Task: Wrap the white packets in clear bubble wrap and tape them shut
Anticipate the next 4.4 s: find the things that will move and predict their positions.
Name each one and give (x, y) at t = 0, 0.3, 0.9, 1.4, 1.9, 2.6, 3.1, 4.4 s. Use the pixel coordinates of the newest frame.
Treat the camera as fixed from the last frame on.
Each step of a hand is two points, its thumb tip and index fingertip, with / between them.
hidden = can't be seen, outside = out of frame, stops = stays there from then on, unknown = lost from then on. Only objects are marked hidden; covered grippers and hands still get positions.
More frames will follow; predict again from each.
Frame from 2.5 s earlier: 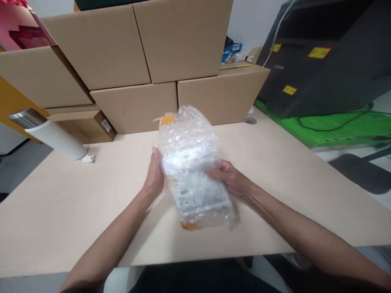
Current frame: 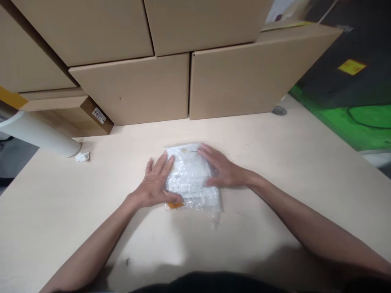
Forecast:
clear bubble wrap sheet: (191, 178) (192, 178) (191, 181) (188, 176) (187, 175) (197, 188) (198, 191) (144, 219)
white packet with yellow circles: (191, 173) (189, 172) (190, 174) (187, 170) (187, 169) (194, 182) (194, 183) (133, 194)
left hand: (182, 202)/(175, 157) (181, 200)/(171, 155) (183, 200)/(171, 158) (184, 199)/(170, 157) (182, 205)/(180, 162) (189, 226)/(192, 180) (203, 229)/(201, 185) (104, 214)/(111, 204)
right hand: (204, 183)/(198, 150) (215, 161)/(212, 161) (210, 155)/(207, 169) (202, 161)/(202, 154) (192, 187)/(193, 156) (219, 160)/(214, 155) (212, 169)/(211, 171) (171, 190)/(148, 200)

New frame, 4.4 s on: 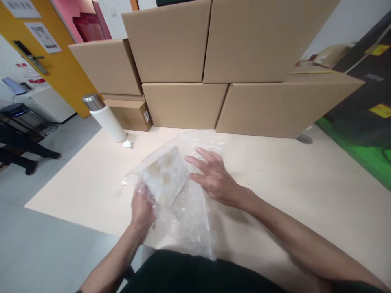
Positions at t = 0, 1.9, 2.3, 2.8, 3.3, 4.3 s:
clear bubble wrap sheet: (177, 191) (199, 179) (199, 179) (197, 172) (197, 172) (203, 168)
white packet with yellow circles: (165, 177) (151, 178) (151, 178) (150, 179) (169, 170) (181, 171)
left hand: (150, 180)/(152, 177) (132, 179)/(131, 185) (132, 181)/(130, 186) (131, 183)/(129, 184) (154, 174)/(166, 170) (168, 164)/(167, 158)
right hand: (202, 174)/(184, 177) (250, 180)/(239, 180) (232, 173)/(218, 176) (156, 190)/(154, 186) (171, 167)/(164, 181) (190, 170)/(191, 179)

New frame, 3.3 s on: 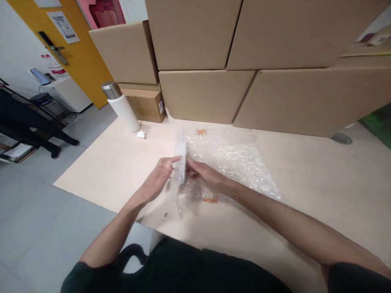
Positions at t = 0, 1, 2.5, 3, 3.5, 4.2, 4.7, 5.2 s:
clear bubble wrap sheet: (214, 164) (220, 161) (254, 190) (226, 167) (225, 165) (227, 164) stops
white packet with yellow circles: (182, 161) (194, 163) (239, 180) (221, 159) stops
left hand: (170, 163)/(181, 161) (183, 154)/(181, 149) (227, 159)/(233, 139) (214, 144)/(202, 134) (221, 166)/(217, 140) (215, 177)/(215, 140) (217, 175)/(219, 143) (218, 183)/(220, 146)
right hand: (186, 158)/(178, 171) (206, 162)/(205, 171) (268, 155)/(258, 150) (231, 144)/(238, 131) (216, 167)/(221, 142) (220, 168)/(225, 140) (223, 175)/(226, 144) (229, 185)/(232, 149)

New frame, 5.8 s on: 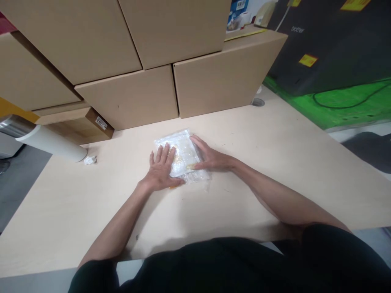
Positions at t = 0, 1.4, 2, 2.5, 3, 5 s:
clear bubble wrap sheet: (181, 159) (172, 162) (179, 168) (176, 169) (180, 170) (160, 172)
white packet with yellow circles: (179, 154) (148, 162) (155, 173) (158, 174) (134, 181) (122, 188)
left hand: (183, 182)/(175, 147) (123, 167)/(126, 165) (113, 193)/(103, 187) (135, 185)/(137, 190) (108, 188)/(110, 191) (115, 193)/(113, 194)
right hand: (194, 170)/(188, 135) (216, 127)/(217, 118) (225, 128)/(221, 125) unknown

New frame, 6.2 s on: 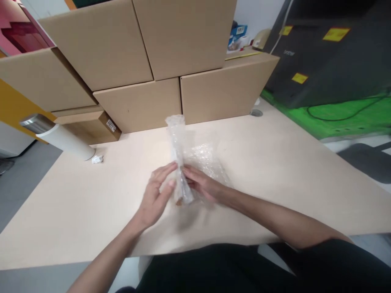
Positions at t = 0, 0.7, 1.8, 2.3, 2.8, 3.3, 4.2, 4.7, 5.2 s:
clear bubble wrap sheet: (188, 164) (199, 161) (185, 185) (188, 166) (183, 162) (183, 163) (185, 164) stops
white packet with yellow circles: (182, 175) (200, 171) (183, 180) (187, 164) (181, 159) (183, 160) (184, 160) stops
left hand: (173, 179)/(177, 165) (208, 189)/(211, 175) unknown
right hand: (181, 167)/(172, 168) (204, 156)/(206, 157) (184, 153)/(190, 157) (194, 141)/(200, 148) (190, 156)/(196, 141) (189, 172)/(186, 150) (193, 175)/(190, 147) (195, 176)/(190, 147) (197, 160)/(195, 142)

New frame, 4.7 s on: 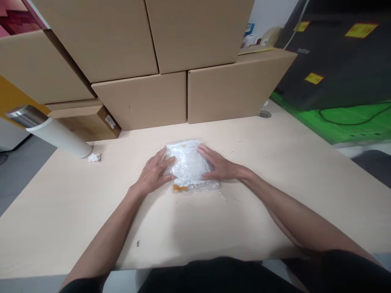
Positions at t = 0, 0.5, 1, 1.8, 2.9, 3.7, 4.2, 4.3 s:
clear bubble wrap sheet: (190, 166) (191, 165) (192, 163) (176, 143) (205, 150) (207, 152) (201, 155) (195, 159)
white packet with yellow circles: (189, 163) (190, 162) (190, 161) (161, 149) (196, 162) (200, 166) (202, 168) (197, 172)
left hand: (175, 176)/(175, 158) (181, 180)/(173, 150) (187, 185)/(191, 166) (142, 150)/(149, 142) (186, 174)/(183, 174) (162, 180)/(151, 176) (145, 177)/(125, 167) (136, 187)/(116, 177)
right hand: (200, 179)/(195, 147) (203, 162)/(200, 142) (208, 150)/(206, 144) (207, 151)/(205, 147) (200, 168)/(200, 142) (248, 151)/(255, 137) (248, 153)/(253, 139) (245, 155)/(249, 141)

